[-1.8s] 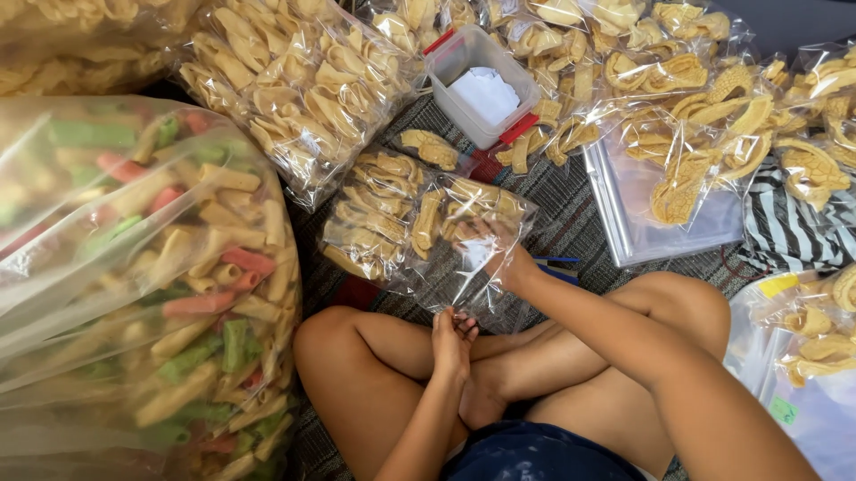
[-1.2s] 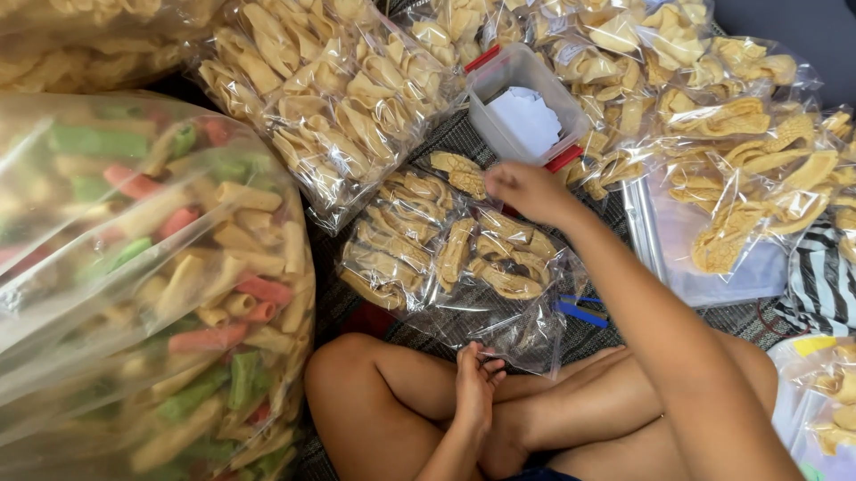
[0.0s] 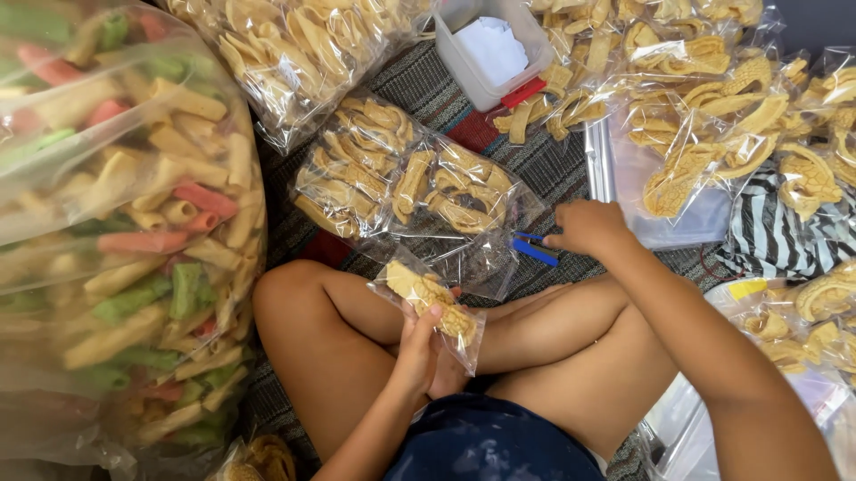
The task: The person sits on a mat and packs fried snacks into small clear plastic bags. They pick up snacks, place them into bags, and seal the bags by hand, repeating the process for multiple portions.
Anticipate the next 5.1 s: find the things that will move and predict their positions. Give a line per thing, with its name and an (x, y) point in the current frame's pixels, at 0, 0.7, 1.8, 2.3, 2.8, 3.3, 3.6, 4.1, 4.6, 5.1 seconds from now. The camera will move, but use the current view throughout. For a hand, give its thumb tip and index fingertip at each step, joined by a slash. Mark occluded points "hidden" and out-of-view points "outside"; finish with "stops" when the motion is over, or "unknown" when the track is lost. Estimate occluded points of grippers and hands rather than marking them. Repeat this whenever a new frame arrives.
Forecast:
small clear bag of yellow snacks: (431, 302) (438, 304) (447, 295) (438, 289) (436, 290) (439, 281) stops
blue stapler: (536, 249) (555, 209) (559, 215) stops
left hand: (440, 307)/(430, 283) (430, 307)/(438, 291) (430, 286)/(455, 282) (418, 284)/(440, 273) stops
right hand: (543, 241)/(559, 228) (514, 208)/(537, 230) (467, 254)/(468, 229) (478, 235)/(466, 223) (466, 232)/(459, 204) (474, 239)/(453, 203) (468, 239)/(453, 203) stops

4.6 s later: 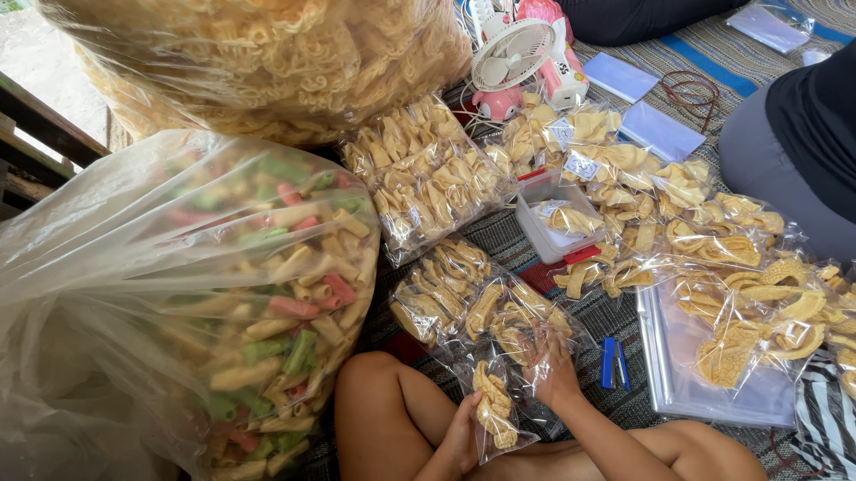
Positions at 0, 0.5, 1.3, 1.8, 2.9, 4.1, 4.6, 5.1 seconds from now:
small clear bag of yellow snacks: (494, 405) (494, 405) (494, 404) (495, 405) (496, 422) (502, 438) stops
right hand: (526, 365)/(520, 330) (527, 365)/(521, 331) (526, 364)/(520, 329) (529, 365)/(521, 330) (548, 424)/(551, 376) (502, 432)/(502, 403) stops

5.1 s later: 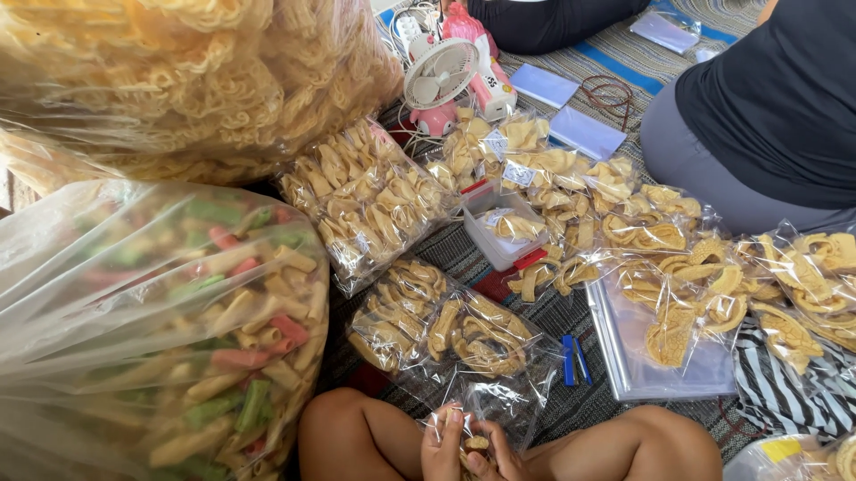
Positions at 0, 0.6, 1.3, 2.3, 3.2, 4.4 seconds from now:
small clear bag of yellow snacks: (475, 452) (542, 400) (572, 417) (473, 370) stops
left hand: (456, 411)/(460, 405) (483, 400)/(487, 397) (508, 409)/(489, 367) (465, 411)/(440, 387) (463, 409)/(468, 413) (460, 411)/(458, 400)
right hand: (467, 450)/(466, 424) (553, 394)/(538, 370) (563, 397)/(557, 395) (472, 396)/(467, 374) (461, 383)/(470, 346) (471, 383)/(476, 377)

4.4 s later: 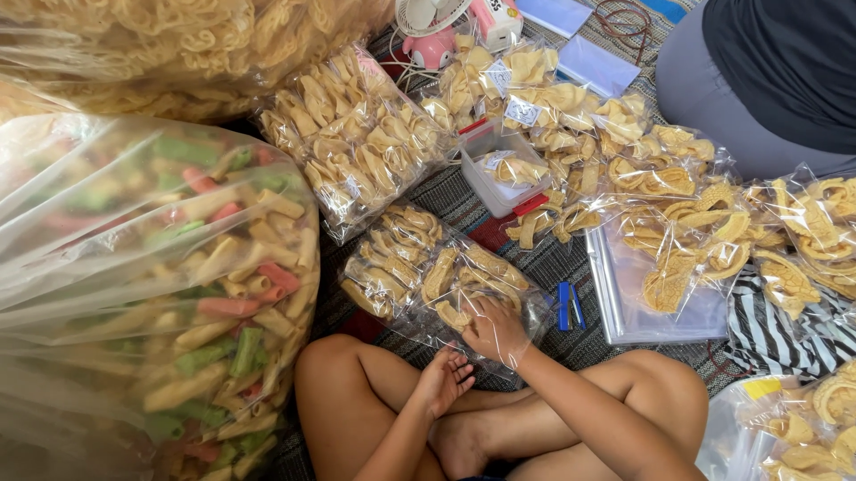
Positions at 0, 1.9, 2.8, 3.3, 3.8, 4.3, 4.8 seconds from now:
small clear bag of curled yellow snacks: (667, 281) (667, 281) (667, 281) (667, 281) (667, 281) (667, 281) (611, 299)
small clear bag of yellow snack strips: hidden hidden hidden outside (842, 198) (696, 241) (669, 260)
left hand: (457, 355)/(455, 344) (459, 361)/(461, 346) (458, 365)/(457, 347) (456, 357)/(454, 344) (455, 361)/(453, 344) (457, 360)/(454, 344) (453, 386)/(449, 369)
right hand: (469, 328)/(474, 322) (460, 334)/(462, 296) (590, 351)/(587, 325) (853, 400)/outside (792, 218)/(818, 212) (663, 250)/(682, 229) (628, 302)/(638, 304)

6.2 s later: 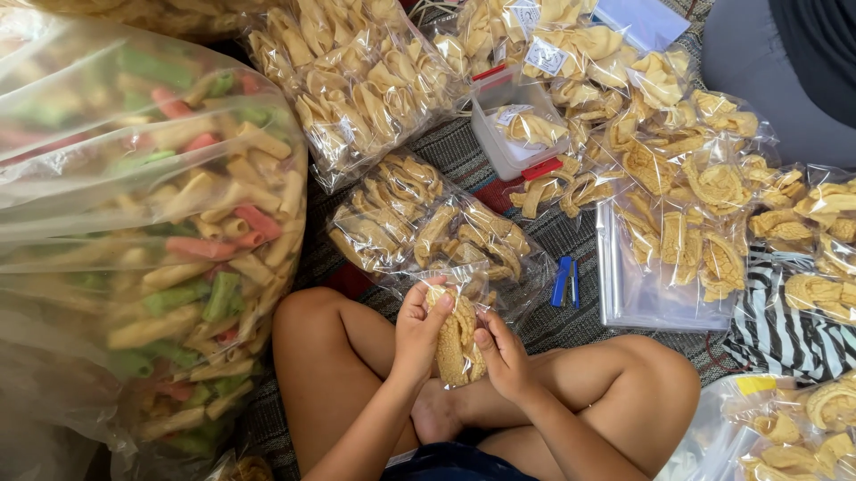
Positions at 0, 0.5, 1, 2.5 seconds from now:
small clear bag of curled yellow snacks: (456, 337) (454, 350) (452, 350) (463, 318)
left hand: (449, 297)/(445, 281) (445, 304)/(449, 279) (444, 300)/(452, 291) (470, 323)/(464, 306)
right hand: (479, 333)/(470, 323) (473, 340)/(460, 323) (471, 340)/(463, 334) (477, 329)/(469, 299)

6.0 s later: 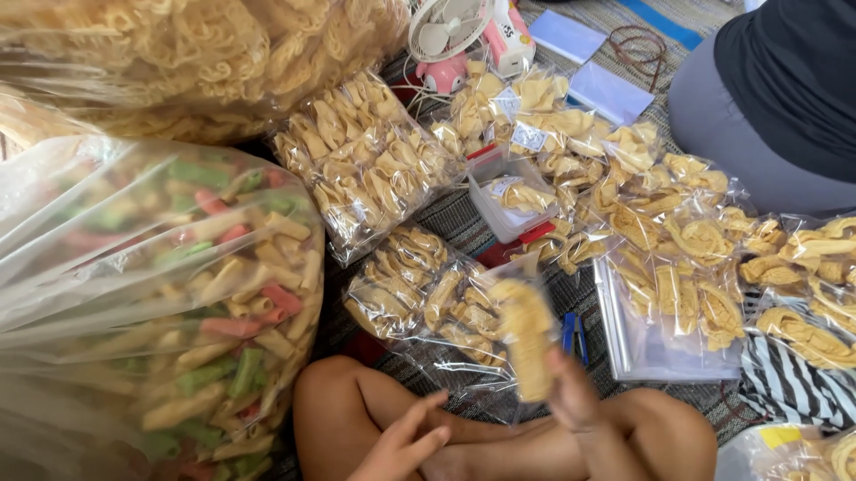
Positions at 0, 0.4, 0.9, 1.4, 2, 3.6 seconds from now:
small clear bag of curled yellow snacks: (526, 337) (487, 378) (483, 390) (454, 378) (495, 340) hidden
right hand: (555, 355)/(535, 335) (505, 387)/(482, 365) (502, 388)/(473, 367) (480, 409)/(464, 391) (503, 375)/(516, 340) (582, 355)/(574, 327)

